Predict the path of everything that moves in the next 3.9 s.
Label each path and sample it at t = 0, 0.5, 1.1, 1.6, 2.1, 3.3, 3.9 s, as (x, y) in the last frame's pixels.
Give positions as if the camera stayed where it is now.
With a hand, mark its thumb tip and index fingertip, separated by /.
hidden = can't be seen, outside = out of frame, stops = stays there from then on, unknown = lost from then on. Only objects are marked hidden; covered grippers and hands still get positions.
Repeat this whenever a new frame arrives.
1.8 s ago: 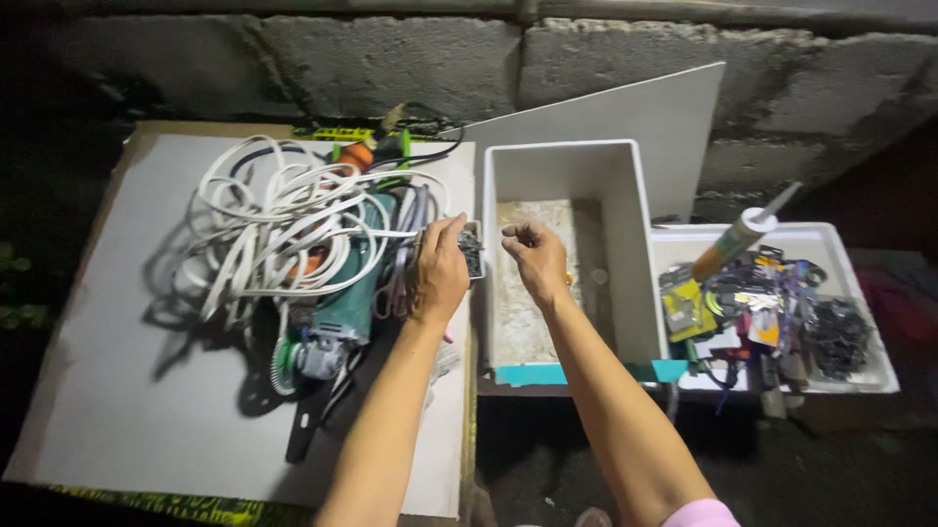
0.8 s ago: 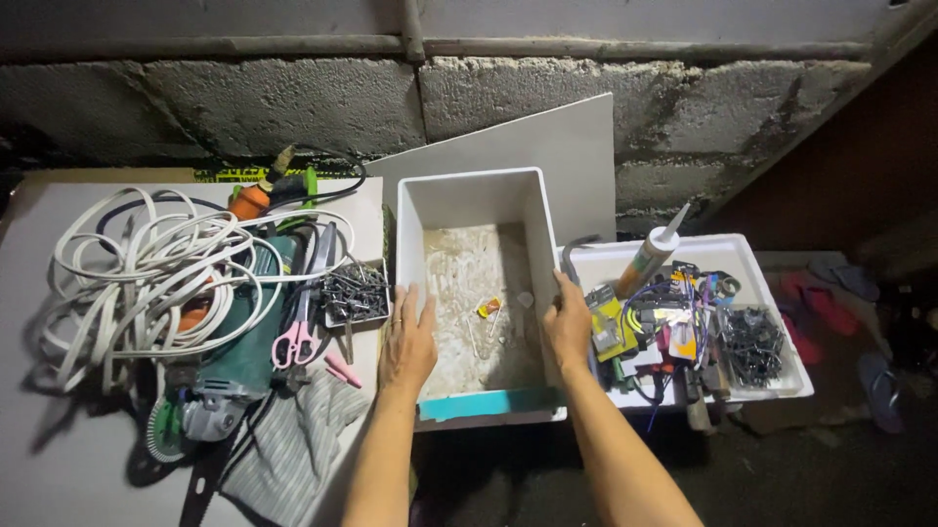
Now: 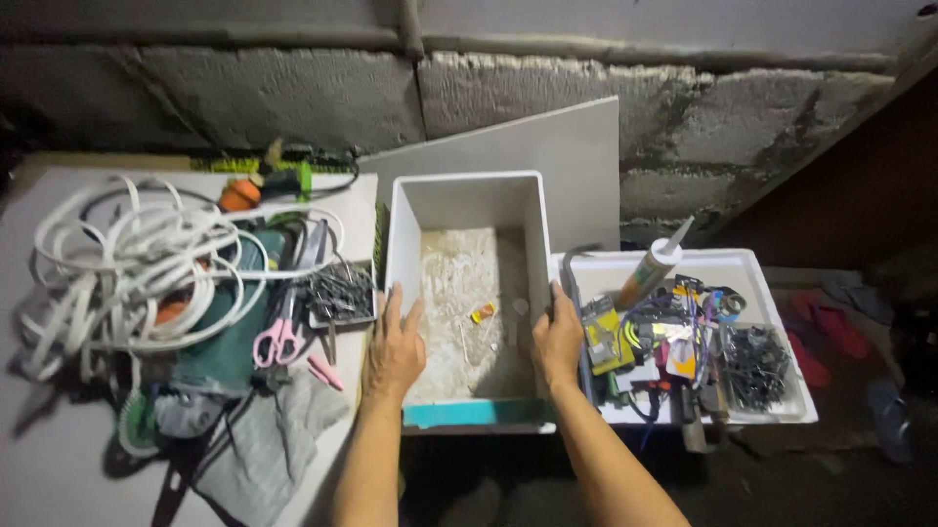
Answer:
white plastic drawer with teal front: (471, 299) (472, 299) (483, 334) (482, 347) (479, 358) (502, 325) (501, 337)
left hand: (412, 333)/(418, 297) (411, 330)/(417, 298) (401, 335)/(411, 312) (394, 336)/(406, 317) (381, 315)/(376, 281) (404, 318)/(404, 322) (407, 316)/(403, 315)
right hand: (549, 313)/(556, 283) (550, 309)/(563, 287) (570, 328)/(586, 309) (574, 341)/(589, 321) (570, 344)/(566, 346) (521, 378)/(539, 377) (514, 430)/(545, 441)

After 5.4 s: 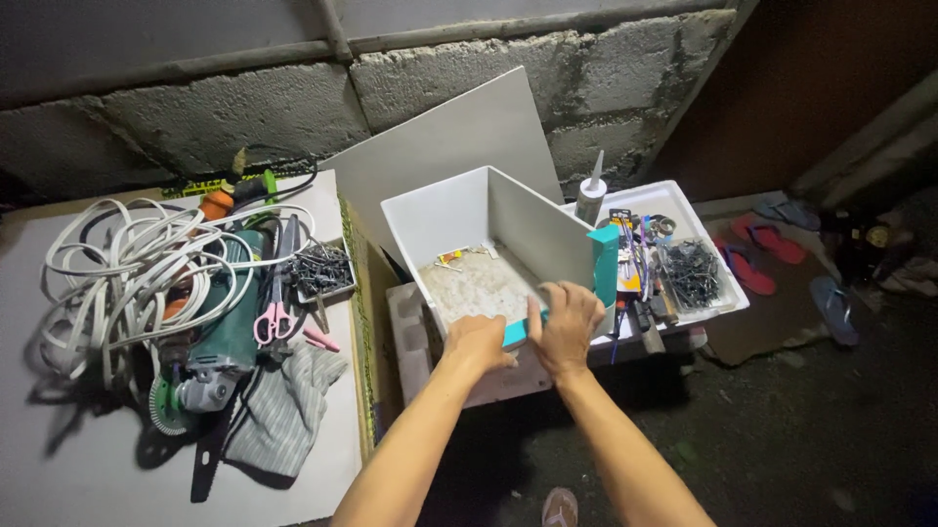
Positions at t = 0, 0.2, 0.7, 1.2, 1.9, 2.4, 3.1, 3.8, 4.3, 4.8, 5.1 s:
white plastic drawer with teal front: (495, 263) (493, 268) (484, 275) (480, 281) (458, 269) (467, 259) (463, 254) (461, 254) (464, 253) (461, 249) (460, 245)
left hand: (513, 365)/(496, 336) (511, 367)/(494, 339) (500, 388)/(485, 354) (465, 319)/(455, 305) (403, 306)/(395, 293) (397, 302)/(393, 270) (396, 304)/(375, 271) (395, 316)/(376, 296) (392, 316)/(376, 298) (393, 320)/(377, 304) (391, 300)/(370, 286)
right hand: (529, 302)/(544, 284) (529, 291)/(527, 270) (567, 254)/(580, 246) (558, 266)/(567, 259) (536, 299)/(555, 286) (538, 302)/(554, 295) (540, 301)/(553, 293) (541, 310)/(556, 302) (539, 313)/(555, 305) stops

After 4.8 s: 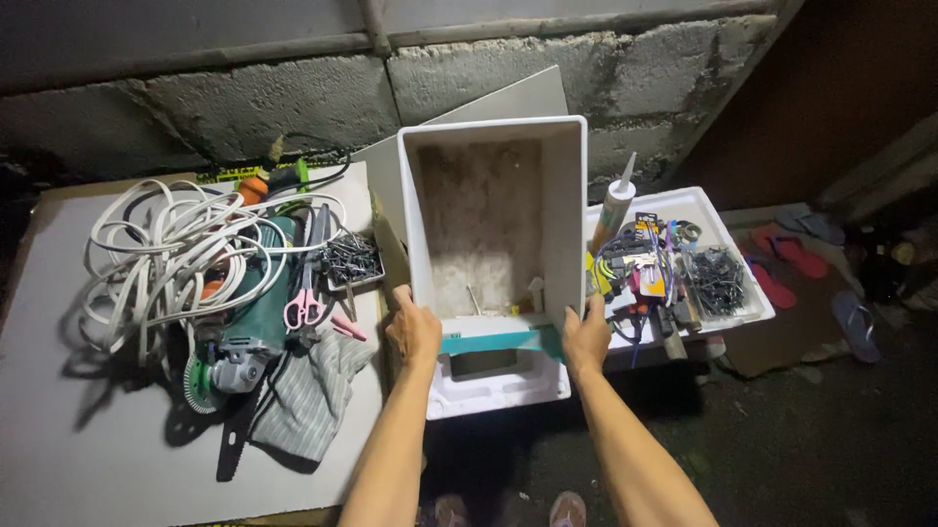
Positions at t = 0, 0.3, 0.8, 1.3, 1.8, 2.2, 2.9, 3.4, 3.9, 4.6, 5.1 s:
white plastic drawer with teal front: (494, 240) (494, 237) (490, 248) (485, 252) (503, 283) (496, 271) (490, 261) (487, 262) (487, 267) (484, 257) (497, 260)
left hand: (423, 306)/(409, 289) (422, 287)/(402, 272) (414, 284)/(403, 275) (411, 282)/(395, 262) (431, 289)/(407, 247) (415, 267)/(400, 225) (404, 269)/(391, 224) (404, 250)/(386, 215) (403, 248)/(373, 215) (396, 242)/(391, 243) (408, 246)/(399, 250)
right hand: (567, 305)/(583, 302) (568, 303)/(580, 305) (561, 310)/(574, 305) (563, 304)/(569, 289) (573, 280)/(580, 232) (574, 269)/(572, 219) (572, 257)/(576, 214) (578, 247)/(595, 198) (578, 250)/(596, 200) (577, 249)/(595, 223) (586, 244)/(604, 236)

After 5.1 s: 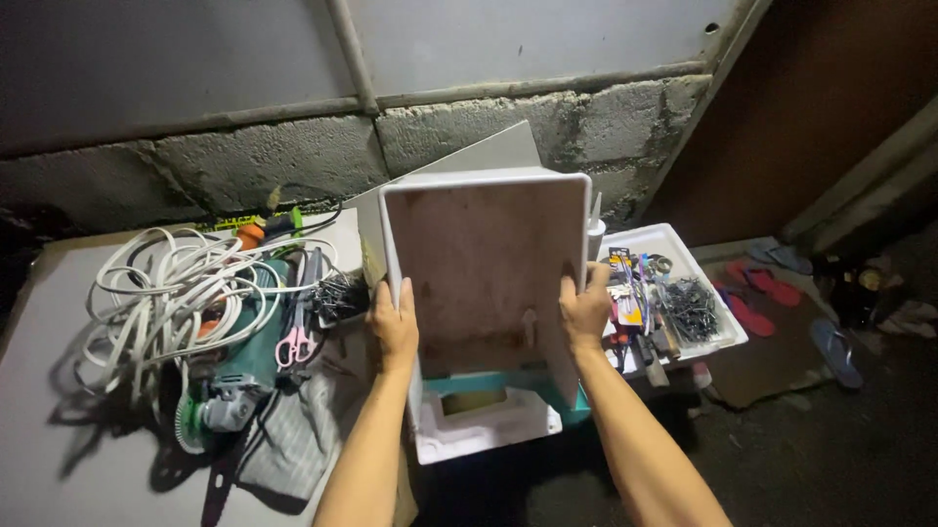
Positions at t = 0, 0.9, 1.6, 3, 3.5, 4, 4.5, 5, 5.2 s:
white plastic drawer with teal front: (488, 293) (488, 305) (497, 306) (486, 339) (483, 342) (486, 332) (474, 302) (470, 298) (472, 293)
left hand: (406, 283)/(398, 287) (413, 289)/(405, 291) (410, 280)/(410, 280) (422, 320)/(401, 288) (422, 343)/(405, 289) (417, 323)/(405, 273) (419, 319)/(412, 277) (424, 327)/(417, 291) (431, 332)/(430, 298)
right hand: (568, 275)/(584, 267) (553, 257)/(574, 239) (491, 275)/(495, 253) (543, 302)/(536, 274) (541, 310)/(532, 280) (546, 307)/(536, 281) (533, 275)/(525, 255) (537, 316)/(528, 279) (532, 318)/(530, 282)

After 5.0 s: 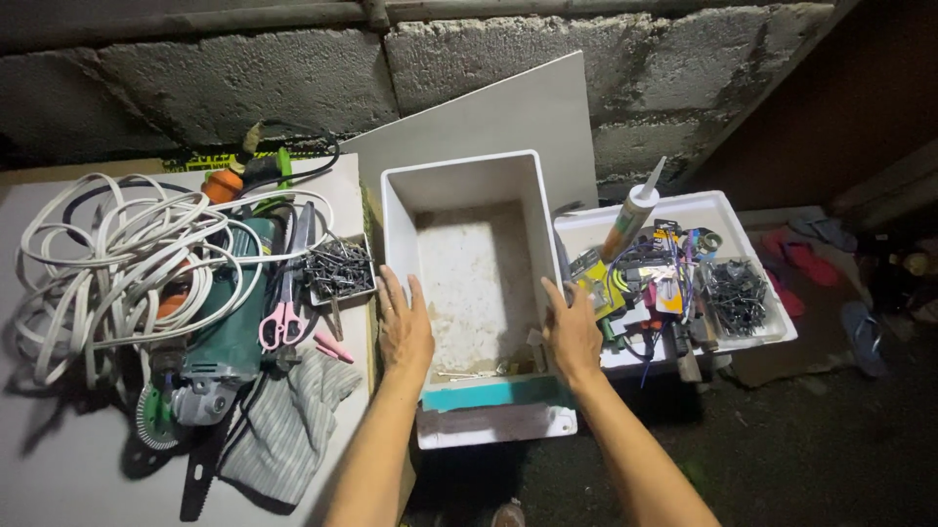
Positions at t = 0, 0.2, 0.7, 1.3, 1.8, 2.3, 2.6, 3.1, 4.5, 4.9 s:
left hand: (417, 320)/(410, 277) (424, 325)/(425, 286) (447, 332)/(452, 297) (463, 357)/(450, 327) (462, 366)/(449, 352) (444, 363)/(435, 352) (448, 360)/(437, 351) (461, 370)/(457, 380) (469, 344)/(478, 355) (471, 345)/(478, 357)
right hand: (552, 322)/(546, 278) (545, 323)/(548, 281) (533, 324)/(538, 296) (518, 353)/(527, 335) (516, 359)/(517, 337) (519, 370)/(514, 351) (517, 370)/(520, 355) (520, 370)/(522, 363) (475, 346)/(474, 357) (478, 349)/(474, 358)

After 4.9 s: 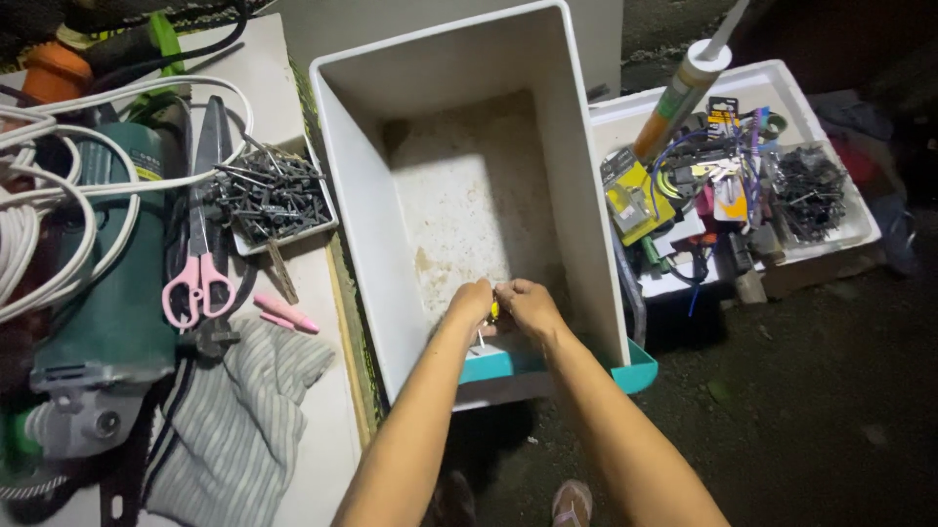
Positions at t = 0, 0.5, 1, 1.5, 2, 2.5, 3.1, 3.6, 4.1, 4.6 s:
yellow-orange wrapper scrap: (494, 309) (498, 343) hidden hidden hidden hidden hidden hidden hidden hidden
left hand: (485, 282)/(493, 296) (494, 310)/(505, 327) (510, 334)/(527, 361) (475, 305)/(480, 329) (474, 309)/(464, 315) (480, 318)/(481, 305) (481, 327)/(474, 306) (493, 328)/(502, 321) (496, 332)/(509, 327) (498, 308)/(503, 306)
right hand: (497, 286)/(492, 298) (505, 321)/(502, 333) (508, 353)/(514, 366) (528, 315)/(527, 312) (521, 313)/(512, 300) (544, 295)/(538, 269) (536, 311)/(535, 307) (504, 333)/(517, 321) (501, 330)/(501, 322) (497, 312)/(505, 306)

